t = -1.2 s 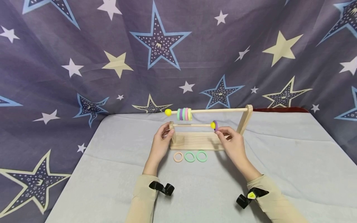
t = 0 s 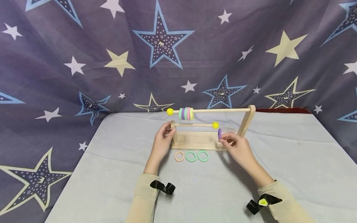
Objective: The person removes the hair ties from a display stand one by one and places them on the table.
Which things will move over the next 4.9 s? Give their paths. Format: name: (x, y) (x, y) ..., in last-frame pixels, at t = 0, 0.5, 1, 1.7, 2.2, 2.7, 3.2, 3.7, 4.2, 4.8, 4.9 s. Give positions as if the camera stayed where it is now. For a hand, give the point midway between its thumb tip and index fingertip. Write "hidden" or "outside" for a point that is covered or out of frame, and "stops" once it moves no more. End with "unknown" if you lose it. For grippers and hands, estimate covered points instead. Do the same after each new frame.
purple hair tie: (220, 134) (217, 141) (215, 148) (216, 155) stops
right hand: (216, 139) (215, 145) (214, 154) (215, 159) (216, 159) (215, 158) (217, 152) (228, 138) (239, 131) (254, 122) (256, 121)

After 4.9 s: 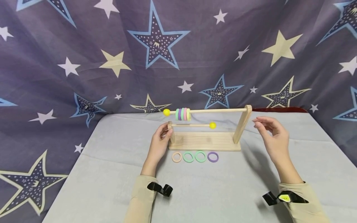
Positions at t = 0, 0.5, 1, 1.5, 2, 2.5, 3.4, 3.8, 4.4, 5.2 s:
mint green hair tie: (177, 115) (177, 115) (177, 115) (177, 115) (177, 115) (177, 115) (177, 115) (176, 114) (170, 113) (161, 114)
left hand: (167, 126) (167, 126) (167, 125) (164, 123) (156, 119) (165, 119) (174, 119) (173, 118) (165, 117) (159, 118)
right hand: (252, 121) (246, 122) (238, 126) (233, 126) stops

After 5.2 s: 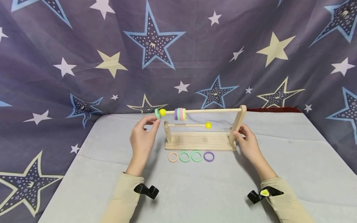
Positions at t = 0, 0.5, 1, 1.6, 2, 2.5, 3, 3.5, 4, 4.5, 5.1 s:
mint green hair tie: (157, 114) (160, 120) (173, 130) (186, 145) (194, 154) (201, 161) (208, 164) (212, 166) stops
left hand: (155, 118) (159, 125) (168, 136) (180, 149) (188, 157) (194, 162) (203, 164) (206, 167) (207, 169) (203, 160) (186, 138)

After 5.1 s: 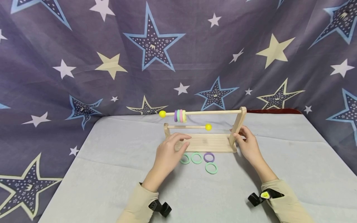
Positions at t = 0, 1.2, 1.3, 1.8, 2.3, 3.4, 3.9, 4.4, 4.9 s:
purple hair tie: (176, 116) (176, 116) (176, 116) (176, 116) (172, 115) (161, 115) (158, 116) (161, 122) (172, 132)
left hand: (186, 140) (171, 120) (172, 120) (172, 121) (169, 120) (159, 118) (156, 120) (161, 126) (171, 135)

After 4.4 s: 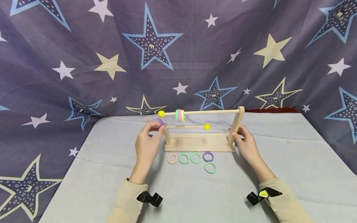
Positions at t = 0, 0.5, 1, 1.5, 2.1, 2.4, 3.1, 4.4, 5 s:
purple hair tie: (160, 122) (171, 132) (184, 141) (193, 150) (197, 161) (198, 164) (199, 166) stops
left hand: (160, 126) (170, 135) (180, 146) (188, 155) (192, 163) (194, 165) (193, 166) (195, 160) (190, 145)

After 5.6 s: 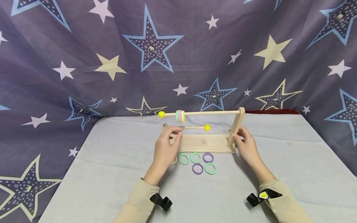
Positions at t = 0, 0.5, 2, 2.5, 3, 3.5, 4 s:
mint green hair tie: (177, 116) (177, 116) (176, 116) (170, 116) (163, 115) (157, 115) (156, 120)
left hand: (179, 131) (172, 124) (174, 122) (168, 121) (161, 121) (155, 121) (154, 125)

